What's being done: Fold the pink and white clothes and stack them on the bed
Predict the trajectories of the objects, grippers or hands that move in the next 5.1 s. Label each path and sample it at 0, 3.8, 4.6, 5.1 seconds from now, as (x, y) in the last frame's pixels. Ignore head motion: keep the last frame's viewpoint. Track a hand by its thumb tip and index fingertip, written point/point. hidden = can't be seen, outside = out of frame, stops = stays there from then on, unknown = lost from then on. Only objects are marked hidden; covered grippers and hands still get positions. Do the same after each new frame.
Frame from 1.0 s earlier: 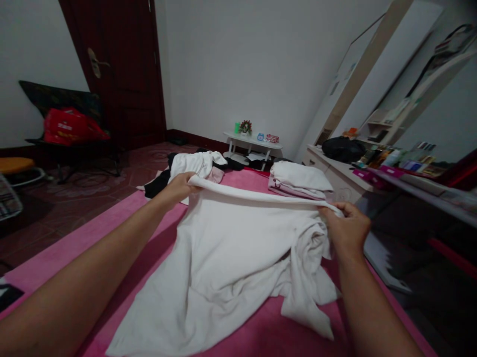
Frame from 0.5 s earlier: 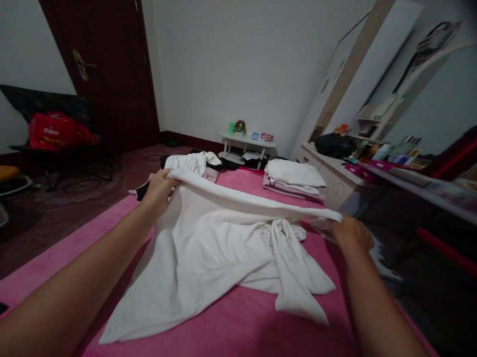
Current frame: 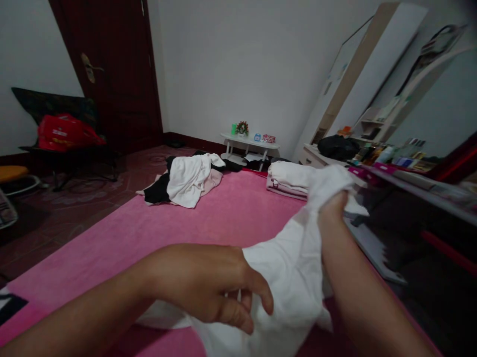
white long-sleeved shirt: hidden (254, 236) (259, 229) (258, 267)
left hand: (261, 345)/(277, 328) (214, 171)/(217, 166) (226, 247)/(221, 253) (181, 284)/(166, 293)

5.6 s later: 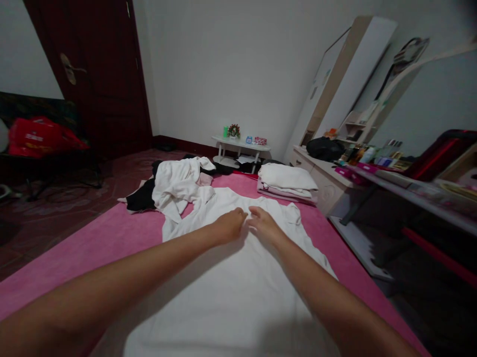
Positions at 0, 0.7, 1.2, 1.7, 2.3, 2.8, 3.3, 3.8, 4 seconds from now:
white long-sleeved shirt: (242, 268) (241, 264) (243, 262) (244, 263) (239, 264) (241, 278) (240, 278) (242, 267) (242, 265)
left hand: (240, 226)/(247, 220) (222, 200)/(222, 194) (222, 200)/(222, 194) (223, 200)/(222, 195) (232, 208)/(232, 199) (230, 212)/(226, 202) (230, 212)/(227, 202) (219, 198)/(216, 187) (218, 195)/(216, 189)
right hand: (247, 219)/(247, 207) (291, 213)/(285, 206) (298, 230)/(298, 228) (325, 214)/(326, 211) (257, 210)/(260, 203) (259, 214)/(265, 206) (260, 214)/(265, 207) (277, 211)/(286, 206) (277, 210)/(283, 206)

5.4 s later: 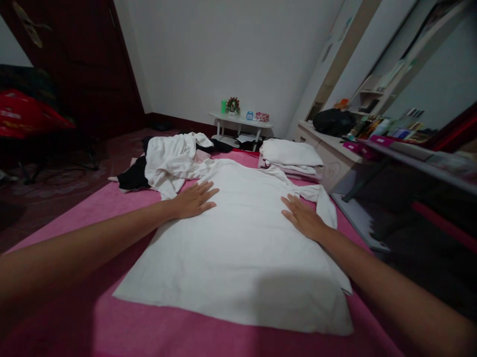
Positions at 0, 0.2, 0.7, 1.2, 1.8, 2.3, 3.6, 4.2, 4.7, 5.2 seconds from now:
white long-sleeved shirt: (244, 236) (242, 232) (240, 234) (239, 240) (244, 234) (251, 235) (237, 243) (238, 235) (258, 232) (262, 224)
left hand: (214, 205)/(219, 190) (193, 229)/(205, 212) unknown
right hand: (283, 212)/(281, 200) (303, 237)/(295, 222) (342, 320)/(312, 296) (332, 310)/(322, 297) (219, 224)/(213, 218) (222, 225)/(215, 222) unknown

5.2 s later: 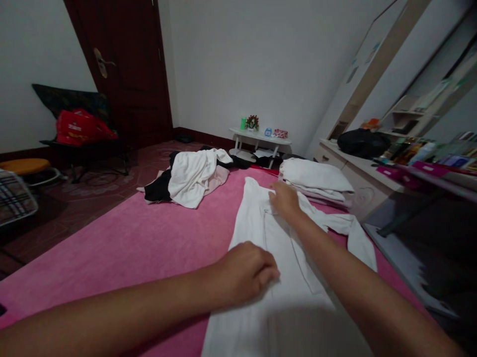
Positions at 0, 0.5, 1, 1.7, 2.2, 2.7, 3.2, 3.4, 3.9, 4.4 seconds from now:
white long-sleeved shirt: (283, 260) (279, 254) (276, 245) (283, 257) (287, 274) (292, 272) (291, 270) (293, 272) (293, 279) (295, 284)
left hand: (274, 274)/(271, 283) (263, 249)/(259, 228) (263, 247)/(259, 227) (262, 250)/(258, 228) (277, 302)/(279, 268) (276, 301)/(281, 271) (277, 303)/(281, 272) (275, 302)/(282, 273) stops
right hand: (272, 195)/(269, 189) (249, 192)/(252, 185) (253, 181)/(247, 178) (258, 204)/(255, 195) (299, 239)/(307, 218) (322, 250)/(337, 257) (341, 232)/(345, 239) (329, 244)/(331, 242) (346, 316)/(345, 279) unknown

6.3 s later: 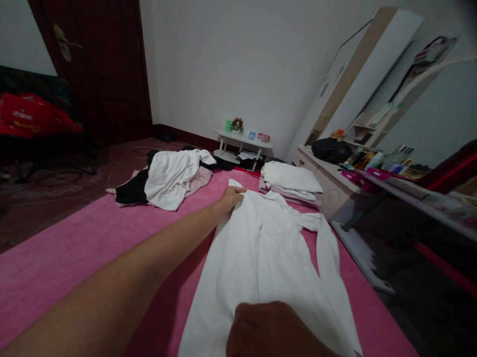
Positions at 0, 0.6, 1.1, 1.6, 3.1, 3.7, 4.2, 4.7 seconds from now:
white long-sleeved shirt: (267, 260) (264, 257) (262, 252) (256, 261) (269, 279) (267, 283) stops
left hand: (245, 199)/(246, 191) (242, 191)/(242, 181) (237, 196)/(243, 185) (242, 196)/(247, 194) (229, 313)/(238, 312) (232, 346)/(247, 344) (232, 294)/(233, 251) (228, 283)/(220, 290)

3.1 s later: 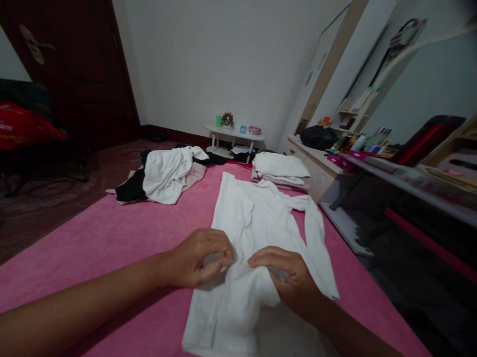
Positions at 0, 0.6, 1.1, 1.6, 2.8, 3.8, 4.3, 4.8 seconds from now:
white long-sleeved shirt: (257, 243) (257, 248) (256, 249) (256, 249) (261, 253) (251, 248) (240, 245) (239, 238)
left hand: (226, 270)/(234, 269) (231, 294)/(243, 292) (230, 261)/(229, 230) (226, 252)/(220, 259) (239, 252)/(255, 241) (240, 176)/(249, 179) (205, 161)/(212, 165) (229, 199)/(240, 189)
right hand: (260, 267)/(249, 269) (256, 296)/(242, 297) (251, 257)/(255, 230) (254, 272)/(248, 258) (321, 178)/(309, 176) (293, 266)/(289, 241) (249, 325)/(234, 286) (260, 192)/(258, 190)

